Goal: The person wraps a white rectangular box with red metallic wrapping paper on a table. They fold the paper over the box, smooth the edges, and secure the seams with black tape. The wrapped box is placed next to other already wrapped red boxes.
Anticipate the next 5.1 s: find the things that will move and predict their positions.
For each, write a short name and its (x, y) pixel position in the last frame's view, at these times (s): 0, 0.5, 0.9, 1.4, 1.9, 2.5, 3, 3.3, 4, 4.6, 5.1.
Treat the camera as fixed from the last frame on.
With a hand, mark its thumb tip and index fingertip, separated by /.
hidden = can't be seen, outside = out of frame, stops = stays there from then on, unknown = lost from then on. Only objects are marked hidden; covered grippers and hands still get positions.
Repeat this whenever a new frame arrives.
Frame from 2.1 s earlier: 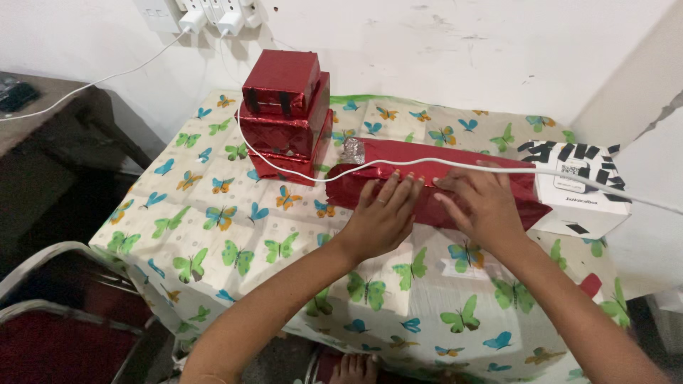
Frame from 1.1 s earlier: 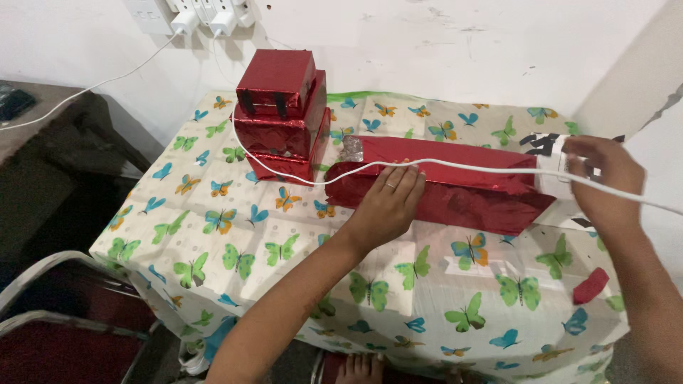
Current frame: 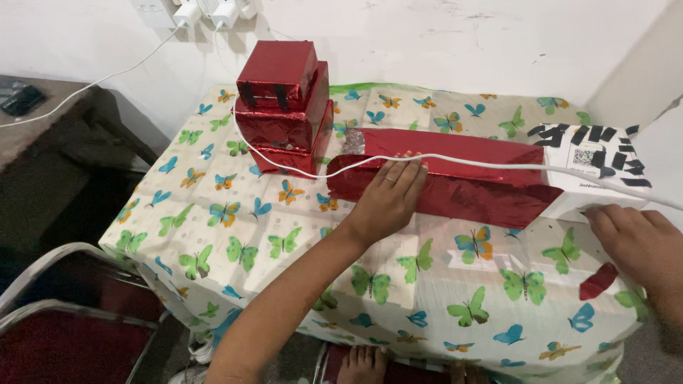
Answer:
long box in red metallic wrapping paper: (444, 175) (444, 175) (444, 174) (444, 175) (442, 175) (443, 175) (443, 175) (443, 175) (444, 174) (437, 170) (433, 160)
strip of black tape: (588, 211) (576, 197) (561, 179) (449, 174) (441, 171) (444, 171) (447, 168) (449, 167) (454, 129) stops
left hand: (412, 190)/(421, 164) (413, 191)/(422, 166) (412, 190)/(422, 164) (415, 193)/(424, 164) (415, 193)/(424, 165) (415, 195)/(424, 166) (415, 194)/(425, 166) (415, 194)/(425, 166) (414, 194)/(424, 164) (425, 207)/(434, 171) (448, 202)/(434, 154)
right hand: (607, 239)/(596, 214) (592, 241)/(607, 228) (568, 188)/(581, 190) (454, 172)/(447, 144) (453, 167)/(453, 133) (479, 176)/(452, 152) (451, 174)/(454, 155) (450, 180)/(455, 157) (458, 186)/(454, 157) (474, 182)/(456, 153) (489, 166)/(460, 143)

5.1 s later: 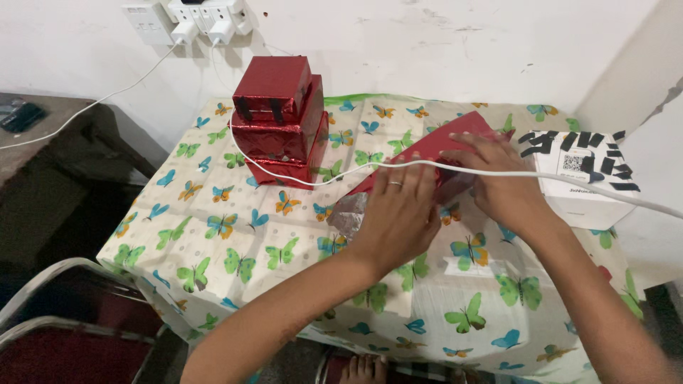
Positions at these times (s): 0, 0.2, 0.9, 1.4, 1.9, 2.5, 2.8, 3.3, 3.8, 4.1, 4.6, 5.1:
long box in red metallic wrapping paper: (424, 169) (423, 169) (413, 172) (418, 165) (418, 166) (420, 166) (418, 166) (418, 161) (420, 159) (409, 167) (412, 162) (412, 168)
left hand: (439, 208)/(425, 162) (417, 192)/(382, 160) (409, 189)/(393, 177) (406, 183)/(394, 177) (404, 186)/(378, 200) (389, 231)/(385, 229) (420, 229)/(386, 218) (408, 199)/(391, 169) (413, 195)/(409, 187) (402, 225)/(395, 244) (391, 199)/(383, 193) (384, 227)/(378, 195)
right hand: (478, 173)/(450, 152) (481, 180)/(472, 151) (446, 192)/(445, 161) (446, 181)/(446, 154) (444, 194)/(447, 155) (443, 194)/(447, 157) (443, 191)/(446, 154) (444, 200)/(449, 156) (431, 180)/(452, 126) (426, 179)/(430, 133) (453, 267)/(455, 249) (421, 266)/(417, 250)

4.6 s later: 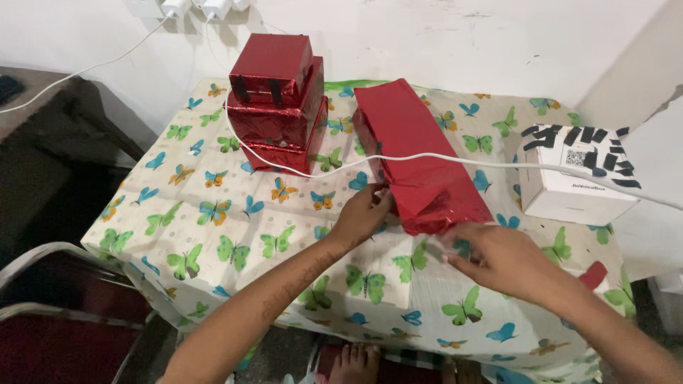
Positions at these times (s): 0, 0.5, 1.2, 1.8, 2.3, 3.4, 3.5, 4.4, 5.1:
left hand: (391, 193)/(383, 186) (383, 221)/(378, 188) (384, 212)/(379, 199) (374, 197)/(363, 168) (381, 206)/(363, 157) (399, 232)/(411, 208) (401, 234)/(407, 206) (407, 229)/(413, 194) (405, 237)/(397, 213)
right hand: (453, 263)/(454, 245) (419, 261)/(415, 245) (427, 264)/(424, 270) (454, 210)/(447, 192) (441, 233)/(470, 193) (425, 247)/(427, 216) (421, 250)/(423, 221) (428, 238)/(431, 204) (427, 235)/(429, 206)

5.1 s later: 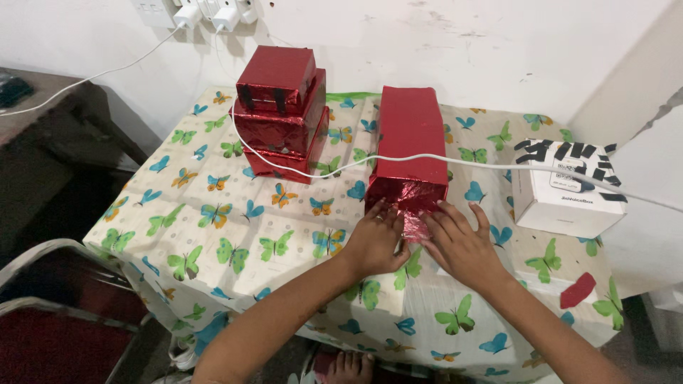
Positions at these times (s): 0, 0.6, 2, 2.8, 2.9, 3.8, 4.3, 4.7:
left hand: (403, 244)/(395, 220) (405, 185)/(398, 146) (377, 204)/(372, 176) (381, 206)/(362, 202) (381, 198)/(361, 187) (410, 237)/(422, 212) (415, 240)/(420, 217) (413, 240)/(417, 223)
right hand: (425, 242)/(427, 214) (438, 196)/(444, 172) (419, 215)/(432, 186) (430, 203)/(436, 186) (430, 202)/(435, 186) (425, 234)/(460, 203) (436, 228)/(446, 237) (431, 233)/(452, 238)

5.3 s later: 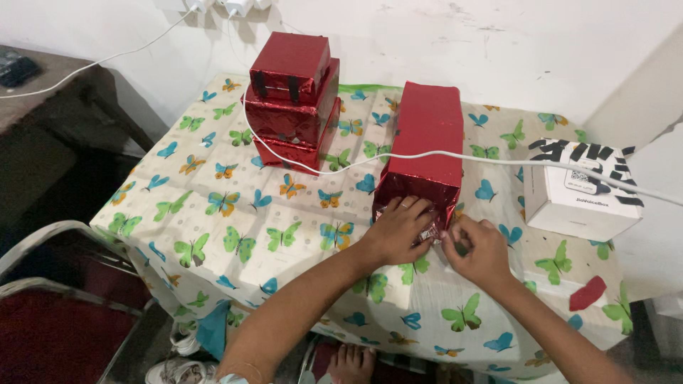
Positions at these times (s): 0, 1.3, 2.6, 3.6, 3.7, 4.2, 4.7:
left hand: (429, 244)/(432, 214) (429, 245)/(434, 221) (438, 227)/(447, 203) (397, 201)/(389, 166) (393, 196)/(382, 162) (395, 200)/(389, 185) (393, 203)/(385, 198)
right hand: (444, 236)/(459, 242) (449, 225)/(464, 204) (468, 214)/(469, 202) (464, 225)/(468, 200) (462, 227)/(468, 197) (461, 222)/(477, 188) (442, 233)/(448, 201)

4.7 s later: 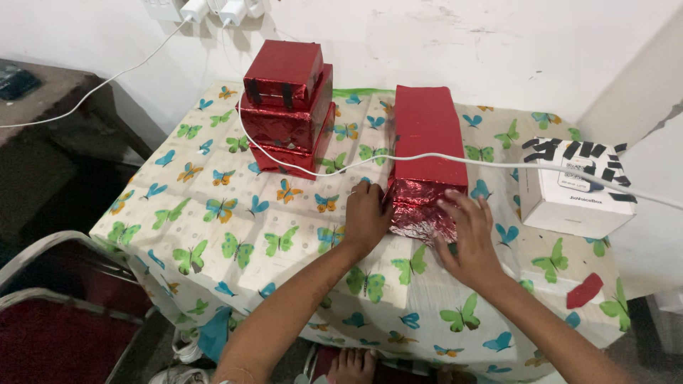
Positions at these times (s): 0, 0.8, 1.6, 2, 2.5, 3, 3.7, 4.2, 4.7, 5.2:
left hand: (390, 204)/(381, 199) (392, 209)/(381, 199) (381, 204)/(388, 193) (385, 206)/(394, 194) (388, 213)/(404, 196) (383, 213)/(405, 197) (382, 213)/(400, 200) (384, 212)/(403, 200) (394, 222)/(397, 212) (394, 225)/(401, 213)
right hand: (437, 233)/(443, 201) (384, 248)/(395, 203) (400, 234)/(410, 202) (404, 229)/(417, 207) (409, 231)/(415, 201) (418, 232)/(423, 207) (402, 232)/(407, 211) (404, 230)/(416, 218) (404, 231)/(414, 212) (406, 233)/(414, 207)

